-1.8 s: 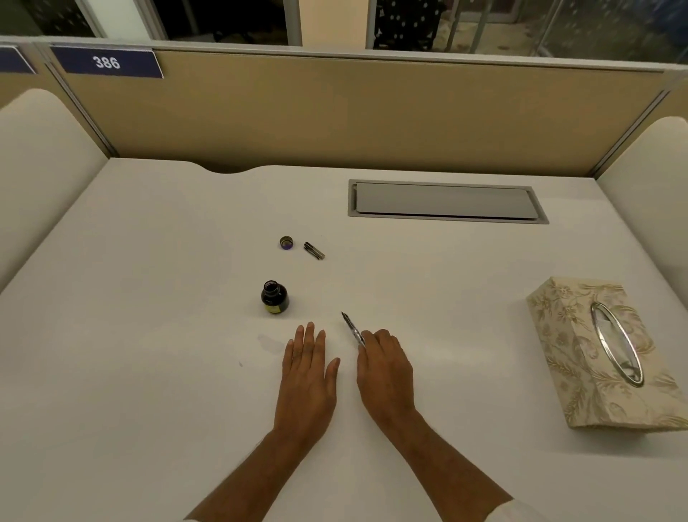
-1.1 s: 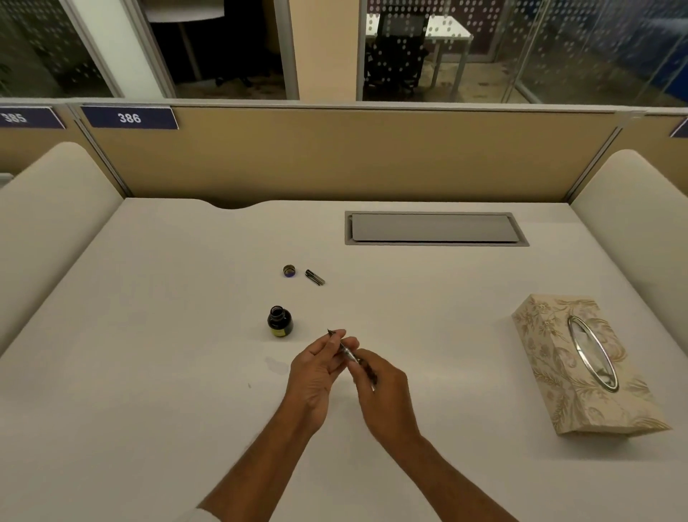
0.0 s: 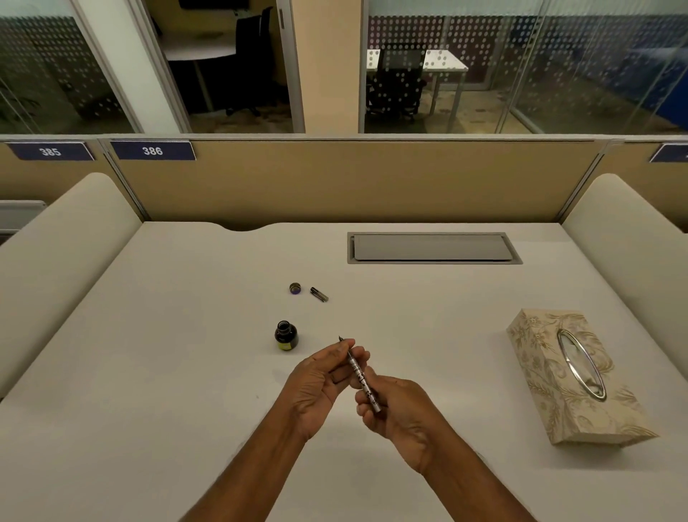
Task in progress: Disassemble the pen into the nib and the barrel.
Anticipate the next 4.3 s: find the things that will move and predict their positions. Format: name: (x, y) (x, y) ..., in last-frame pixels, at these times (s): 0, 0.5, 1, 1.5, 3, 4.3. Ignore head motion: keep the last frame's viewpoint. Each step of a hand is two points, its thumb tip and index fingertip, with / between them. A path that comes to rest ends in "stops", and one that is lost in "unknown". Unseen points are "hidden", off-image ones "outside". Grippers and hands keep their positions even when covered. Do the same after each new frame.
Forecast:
pen nib section with red-tipped converter: (350, 357) (349, 354) (348, 352) (349, 348) (358, 343) (352, 342)
left hand: (349, 348)/(358, 344) (347, 348)/(357, 344) (344, 345)/(355, 340) (345, 340)/(356, 335) (357, 332)/(364, 331) (350, 326)/(354, 326)
right hand: (365, 367)/(351, 386) (359, 379)/(357, 382) (356, 378)/(350, 377) (358, 370)/(349, 373) (359, 365)/(352, 374) (364, 394)/(362, 391)

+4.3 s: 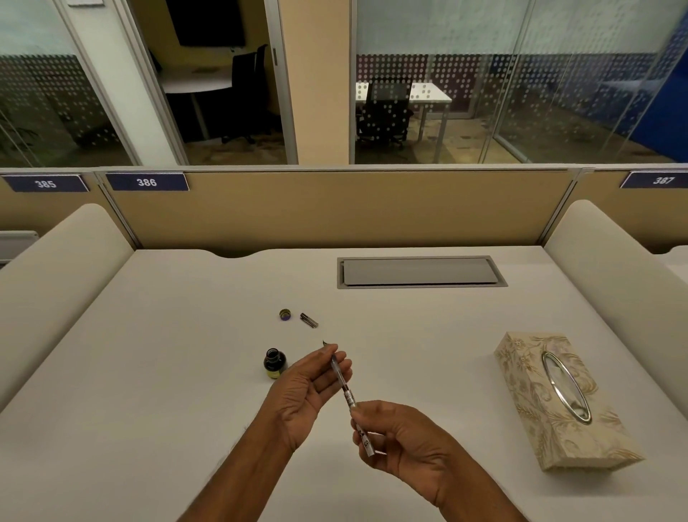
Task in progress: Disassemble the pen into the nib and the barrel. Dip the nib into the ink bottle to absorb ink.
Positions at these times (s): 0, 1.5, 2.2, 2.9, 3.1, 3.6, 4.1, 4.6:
pen nib section with red-tipped converter: (338, 370) (316, 383) (316, 387) (315, 395) (312, 394) (284, 372) (281, 357) (275, 348)
silver pen barrel: (361, 430) (376, 396) (372, 397) (370, 404) stops
left hand: (335, 354)/(340, 354) (307, 362)/(312, 360) (307, 366)/(312, 363) (305, 375)/(310, 371) (301, 374)/(306, 370) (277, 359)/(286, 357) (277, 354)/(289, 353) (277, 350)/(289, 348)
right hand: (348, 424)/(347, 421) (374, 407)/(380, 408) (369, 403)/(379, 399) (363, 407)/(377, 397) (360, 390)/(366, 387) (298, 384)/(296, 406) (294, 359)/(290, 375) (281, 342)/(281, 349)

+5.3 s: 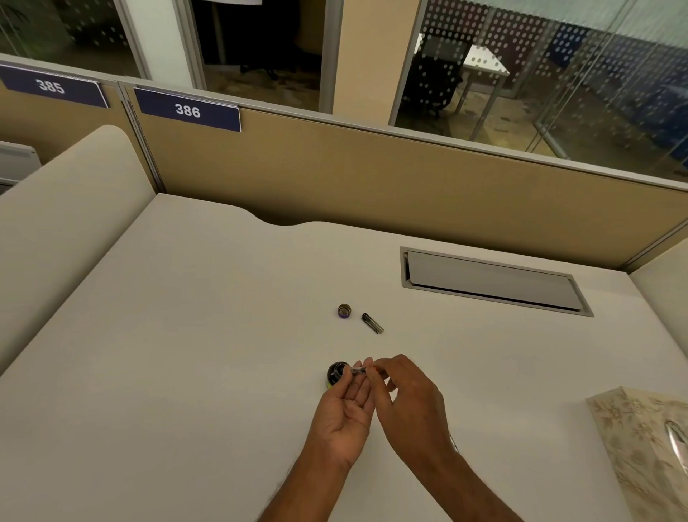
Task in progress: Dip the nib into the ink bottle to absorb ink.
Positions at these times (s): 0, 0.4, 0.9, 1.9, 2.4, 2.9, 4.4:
right hand: (374, 371)/(369, 369) (378, 372)/(370, 369) (373, 361)/(375, 375) (373, 360)/(373, 371) (370, 364)/(366, 362) (375, 364)/(364, 362) (374, 357)/(369, 360)

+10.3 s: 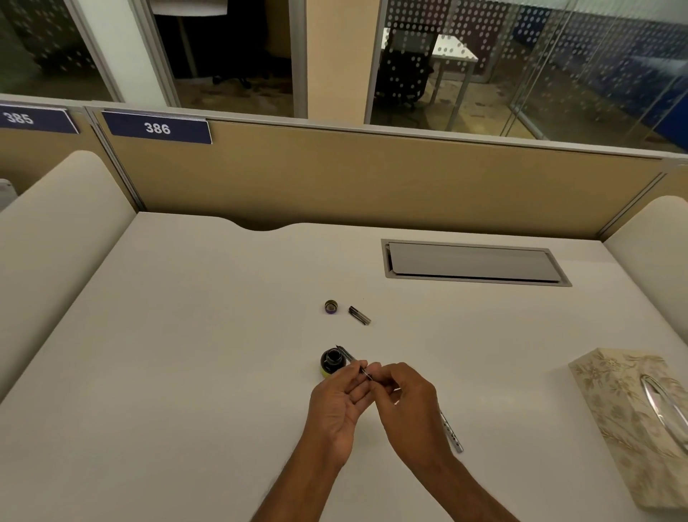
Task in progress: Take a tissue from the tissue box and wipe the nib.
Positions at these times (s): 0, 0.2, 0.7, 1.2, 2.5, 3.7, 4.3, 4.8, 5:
pen nib section with red-tipped converter: (356, 365) (363, 376) (408, 392) (471, 435) (573, 484) (558, 468) (642, 458) (657, 450) (655, 449)
left hand: (360, 369)/(369, 368) (364, 376)/(370, 371) (415, 391)/(417, 386) (473, 424)/(472, 417) (581, 472)/(574, 469) (565, 456)/(559, 453) (646, 443)/(656, 452) (658, 435)/(674, 443) (655, 434)/(672, 442)
right hand: (377, 384)/(368, 377) (381, 396)/(374, 392) (417, 426)/(420, 429) (493, 461)/(499, 467) (687, 434)/(687, 433) (665, 420)/(669, 426) (686, 430)/(674, 422) (680, 420)/(678, 411) (660, 417)/(672, 416)

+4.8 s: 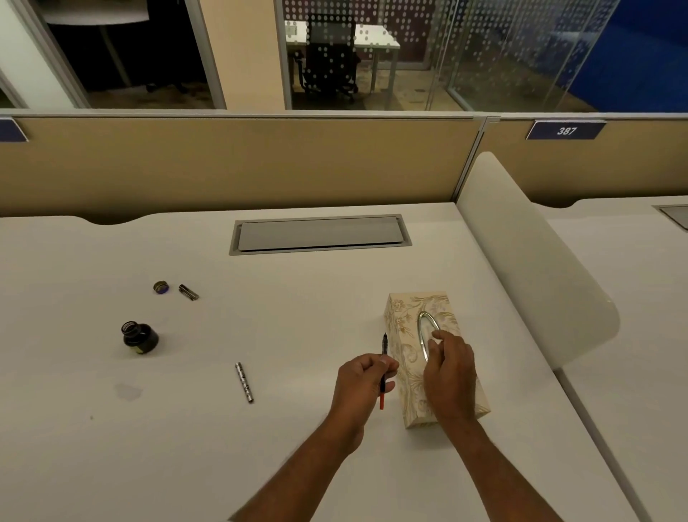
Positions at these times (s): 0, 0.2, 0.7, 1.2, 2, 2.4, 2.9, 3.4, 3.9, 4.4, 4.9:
pen nib section with red-tipped converter: (384, 371) (382, 370) (381, 369) (387, 371) (394, 366) (394, 366) (394, 368) (386, 354) (367, 351) (274, 377) (184, 392)
white tissue: hidden hidden hidden hidden (429, 333) (429, 333) (430, 336) (425, 331) (402, 328) (298, 348) (212, 358)
left hand: (386, 358)/(399, 363) (384, 358)/(397, 362) (383, 356)/(396, 361) (389, 356)/(402, 361) (397, 352)/(409, 354) (399, 351)/(410, 354) (398, 353)/(410, 356) (385, 341)/(400, 342) (366, 340)/(383, 338) (272, 365)/(295, 365) (185, 371)/(210, 372)
right hand: (432, 345)/(433, 338) (420, 345)/(433, 344) (436, 343)/(431, 348) (431, 349)/(433, 336) (426, 351)/(432, 343) (429, 355)/(429, 346) (428, 352)/(432, 348) (429, 338)/(426, 331) (412, 329)/(411, 326) (315, 351)/(298, 343) (211, 378)/(203, 349)

